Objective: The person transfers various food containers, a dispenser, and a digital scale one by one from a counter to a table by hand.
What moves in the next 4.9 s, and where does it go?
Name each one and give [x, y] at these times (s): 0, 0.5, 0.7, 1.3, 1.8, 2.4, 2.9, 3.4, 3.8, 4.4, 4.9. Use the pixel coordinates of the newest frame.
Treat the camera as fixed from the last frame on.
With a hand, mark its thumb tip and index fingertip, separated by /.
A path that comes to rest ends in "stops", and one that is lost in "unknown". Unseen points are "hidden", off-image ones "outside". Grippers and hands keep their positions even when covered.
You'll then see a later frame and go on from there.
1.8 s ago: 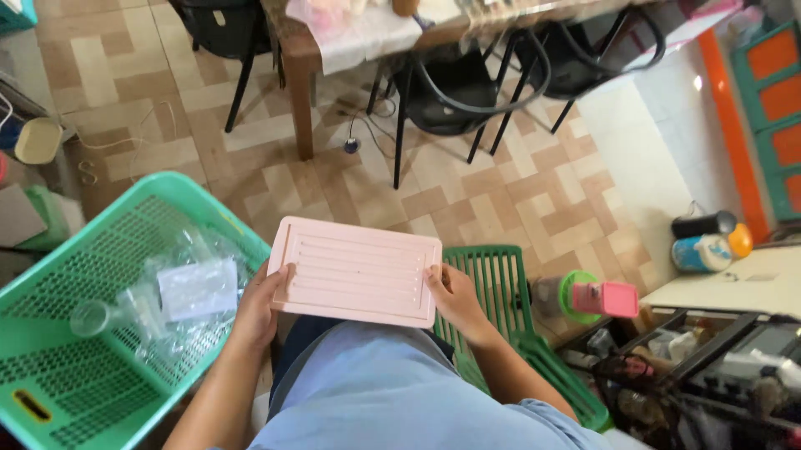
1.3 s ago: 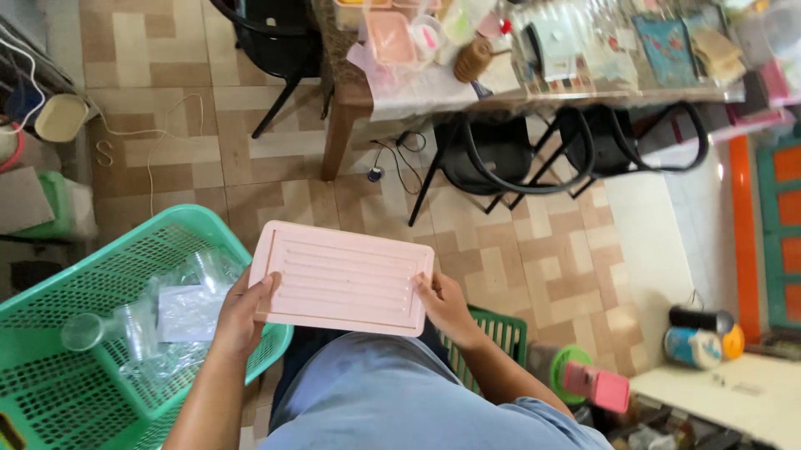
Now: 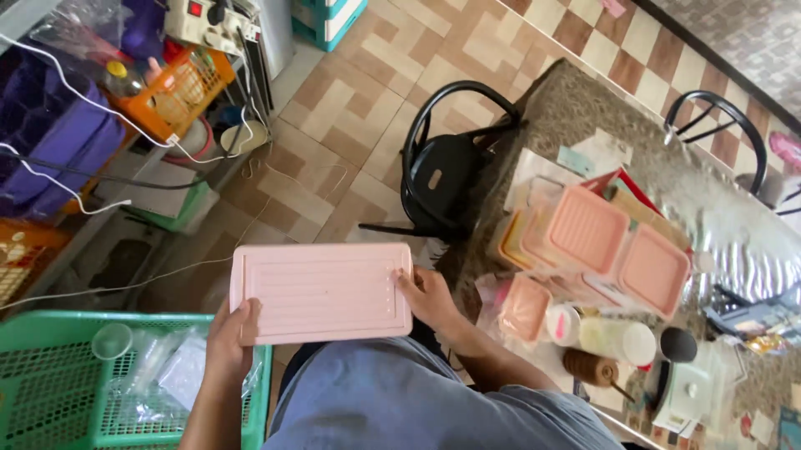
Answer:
long container with ribbed pink lid: [322, 292] [320, 178] [336, 130] [441, 84] [496, 79] [558, 124] [572, 130] [579, 127] stops
left hand: [243, 304]/[250, 288] [245, 158]/[253, 148] [270, 82]/[278, 79] outside outside/[538, 9] [600, 53]/[606, 66] [600, 71]/[608, 61] [538, 38]/[544, 43] [511, 52]/[524, 70] [435, 190]/[438, 207] [398, 298]/[395, 311]
right hand: [396, 276]/[400, 287] [389, 134]/[381, 151] [407, 97]/[399, 115] [504, 85]/[486, 95] [534, 94]/[518, 99] [584, 138]/[567, 153] [579, 129]/[588, 159] [484, 78]/[490, 111] [483, 87]/[490, 119] [368, 255]/[370, 288] [319, 306]/[316, 337]

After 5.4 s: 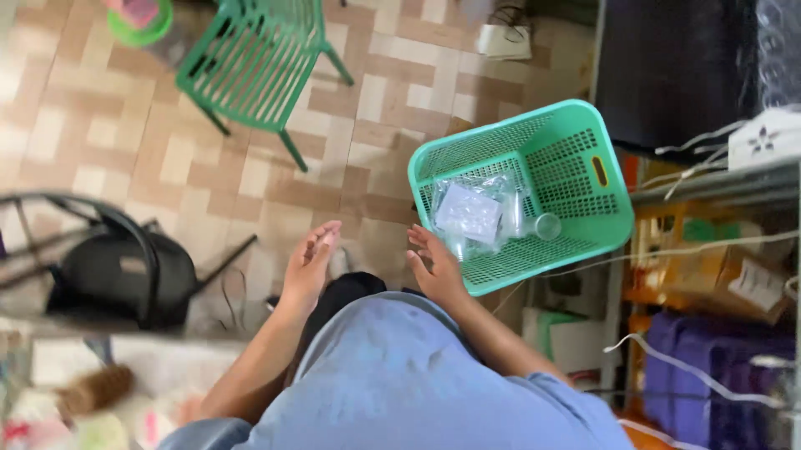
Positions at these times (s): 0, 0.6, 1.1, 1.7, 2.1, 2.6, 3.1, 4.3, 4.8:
left hand: [328, 241]/[335, 227] [273, 155]/[288, 154] [314, 42]/[315, 49] outside outside outside outside outside outside
right hand: [409, 254]/[414, 226] [351, 162]/[363, 136] [372, 51]/[387, 37] outside outside outside outside outside outside

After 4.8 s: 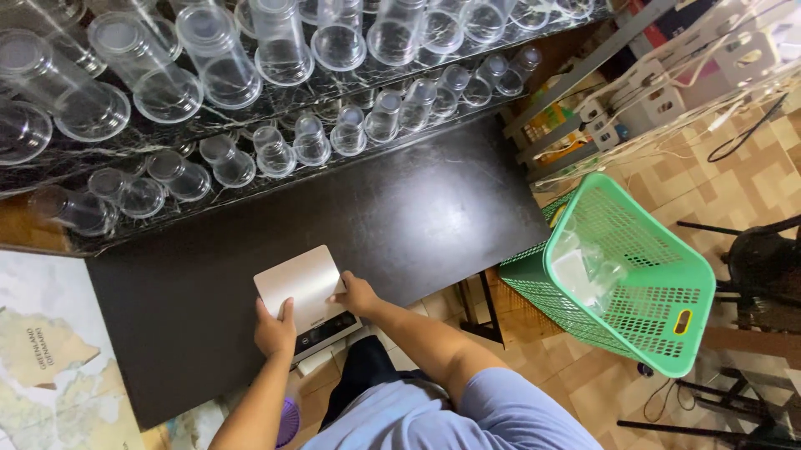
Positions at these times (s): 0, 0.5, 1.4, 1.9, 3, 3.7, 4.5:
steel digital scale with black display panel: [307, 301] [365, 298] outside outside outside outside outside
left hand: [291, 299]/[259, 296] [358, 295]/[329, 286] [642, 430]/[641, 423] outside outside outside outside
right hand: [329, 299]/[341, 282] [400, 300]/[406, 288] outside outside outside outside outside

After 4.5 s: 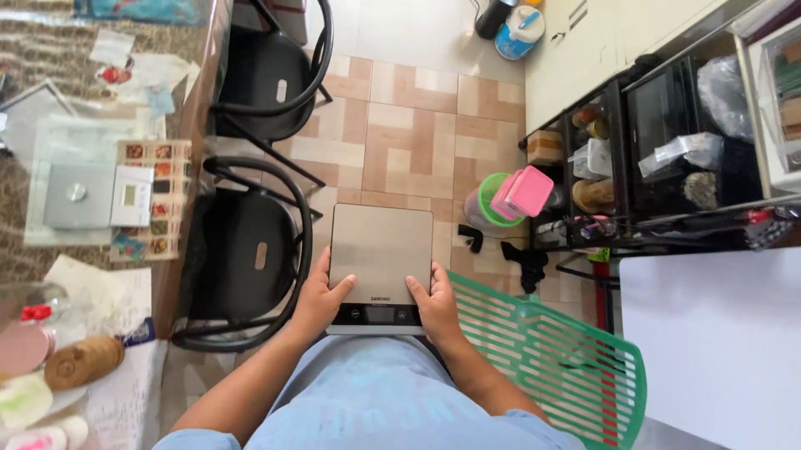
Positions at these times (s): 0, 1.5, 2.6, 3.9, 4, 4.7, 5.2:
steel digital scale with black display panel: [380, 267] [248, 137] [144, 81] [114, 79] [114, 79] [114, 79] hidden
left hand: [353, 279]/[343, 245] [259, 187]/[233, 177] [180, 113]/[156, 136] [290, 207]/[294, 209] [325, 223]/[324, 225] [460, 277]/[459, 297] [443, 394]/[444, 413]
right hand: [410, 278]/[414, 261] [282, 118]/[267, 108] [172, 62]/[161, 59] [237, 172]/[203, 184] [274, 194]/[245, 214] [424, 280]/[422, 313] [380, 433]/outside

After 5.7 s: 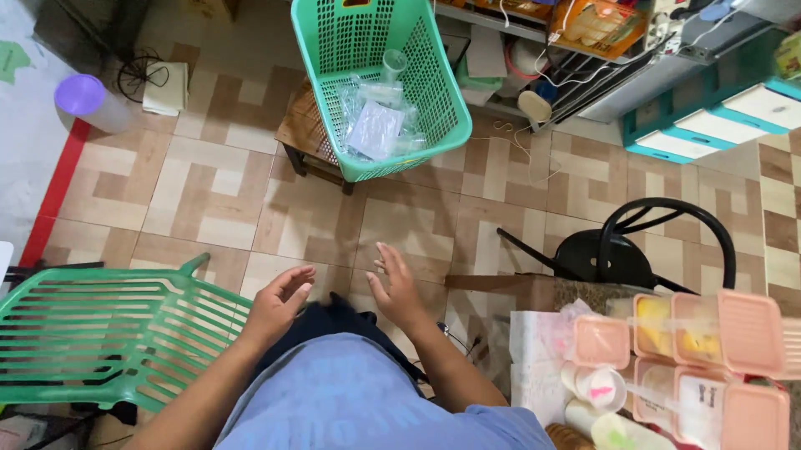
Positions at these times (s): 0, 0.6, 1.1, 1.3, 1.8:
left hand: [307, 289]/[311, 271] [255, 199]/[259, 190] [103, 107]/[114, 105] [84, 68]/[92, 67] outside
right hand: [369, 278]/[379, 246] [312, 192]/[316, 162] [179, 81]/[170, 44] [140, 42]/[129, 6] outside

